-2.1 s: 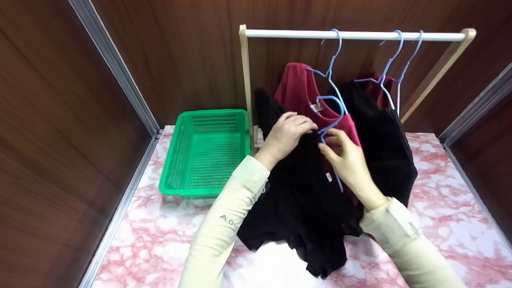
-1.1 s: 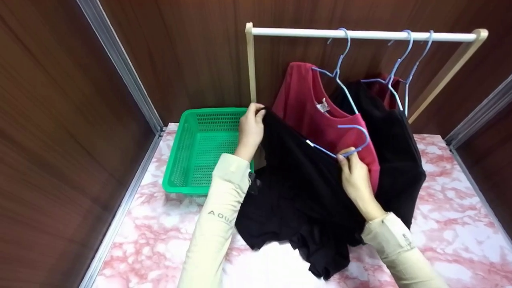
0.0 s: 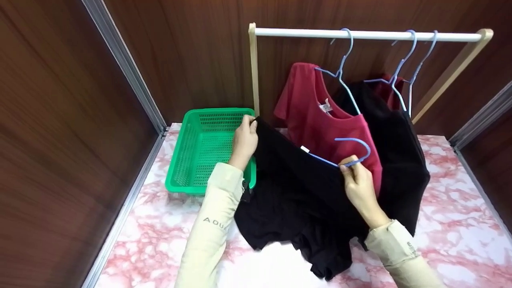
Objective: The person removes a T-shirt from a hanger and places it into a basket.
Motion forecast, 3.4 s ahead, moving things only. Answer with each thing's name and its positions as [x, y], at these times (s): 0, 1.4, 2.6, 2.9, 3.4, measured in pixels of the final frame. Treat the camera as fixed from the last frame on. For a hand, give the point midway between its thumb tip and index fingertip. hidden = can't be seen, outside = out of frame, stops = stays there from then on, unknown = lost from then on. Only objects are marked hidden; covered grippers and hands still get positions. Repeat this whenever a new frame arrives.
black T-shirt: [294, 184] [299, 193] [289, 204] [286, 211] hidden
blue wire hanger: [336, 166] [313, 138] [304, 118] [303, 109] hidden
left hand: [261, 118] [302, 175] [290, 196] [281, 201] unknown
right hand: [345, 162] [325, 126] [316, 97] [315, 82] unknown

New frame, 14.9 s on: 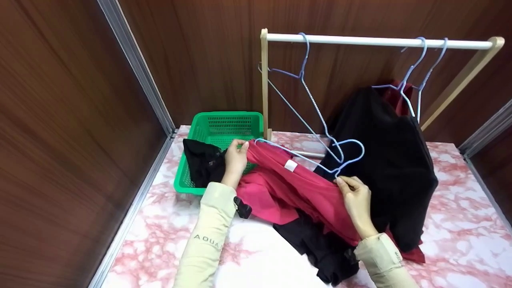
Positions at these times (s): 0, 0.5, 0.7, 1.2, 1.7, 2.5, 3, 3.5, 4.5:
blue wire hanger: [330, 174] [330, 171] [331, 166] [331, 155] [329, 145] [327, 138] [322, 136] [319, 134] hidden
left hand: [251, 140] [253, 142] [255, 142] [263, 142] [281, 148] [305, 170] [298, 178] [292, 179] unknown
right hand: [340, 175] [342, 172] [343, 169] [344, 161] [342, 151] [340, 144] [337, 145] [337, 142] unknown

